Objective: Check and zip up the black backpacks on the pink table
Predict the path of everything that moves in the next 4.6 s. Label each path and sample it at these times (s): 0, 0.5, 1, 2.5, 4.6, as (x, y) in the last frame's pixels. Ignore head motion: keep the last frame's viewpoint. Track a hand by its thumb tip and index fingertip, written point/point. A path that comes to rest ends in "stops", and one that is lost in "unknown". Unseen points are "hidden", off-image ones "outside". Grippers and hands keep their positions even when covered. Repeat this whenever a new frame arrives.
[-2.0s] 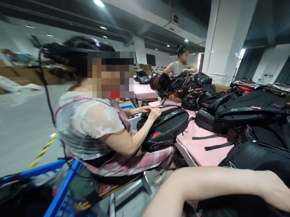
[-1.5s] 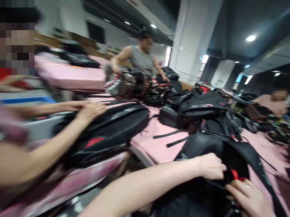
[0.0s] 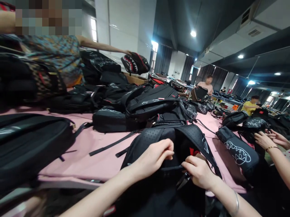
black backpack with white-printed straps: (165, 175) (159, 161) (139, 155) (147, 156) (151, 122)
small metal thread snips: (183, 181) (174, 175) (180, 151) (165, 138) hidden
left hand: (170, 150)/(170, 155) (145, 165)/(156, 159) (132, 154)/(141, 163) (145, 140)/(149, 144) (148, 128)/(150, 136)
right hand: (187, 168)/(181, 167) (180, 163)/(174, 162) (183, 150)/(174, 151) (166, 139)/(167, 138) (183, 146)/(185, 132)

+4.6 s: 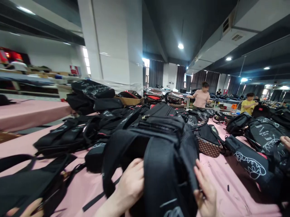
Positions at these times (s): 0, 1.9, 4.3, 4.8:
black backpack with white-printed straps: (153, 166) (158, 169) (150, 166) (143, 165)
left hand: (150, 176)/(155, 184) (159, 208)/(145, 188) (126, 194)/(130, 185) (140, 205)/(126, 193)
right hand: (196, 188)/(194, 169) outside outside outside

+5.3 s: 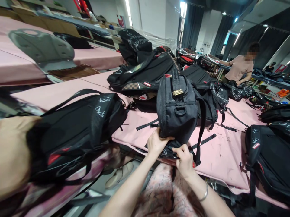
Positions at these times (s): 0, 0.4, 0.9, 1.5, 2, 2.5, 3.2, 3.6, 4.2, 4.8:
black backpack with white-printed straps: (177, 113) (180, 117) (173, 116) (171, 115) (173, 116) (171, 115) (176, 117) (170, 117) (180, 119) (181, 113)
small metal thread snips: (176, 156) (180, 169) (178, 174) (180, 172) (179, 172) (179, 171) (179, 171) (178, 172) (181, 170) (182, 163)
left hand: (172, 136)/(164, 132) (173, 140)/(165, 134) (169, 150)/(160, 144) (174, 160)/(177, 158) (176, 156)/(175, 157) (170, 155)/(175, 157) (176, 159)/(174, 160) (172, 154)/(172, 160) unknown
right hand: (181, 157)/(173, 150) (185, 165)/(176, 160) (179, 165)/(176, 169) (178, 164)/(177, 169) (180, 163)/(177, 168) (178, 163)/(176, 168) (179, 162)/(176, 167) (177, 163)/(174, 167) (180, 165)/(176, 166) (182, 160)/(178, 159)

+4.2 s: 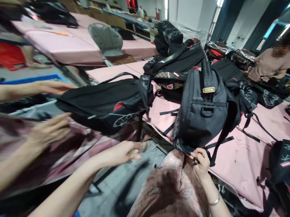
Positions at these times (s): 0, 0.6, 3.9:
black backpack with white-printed straps: (202, 113) (205, 106) (222, 132)
small metal thread snips: (195, 160) (197, 154) (278, 191)
right hand: (194, 156)/(191, 155) (197, 152)/(193, 150) (262, 182)/(261, 192)

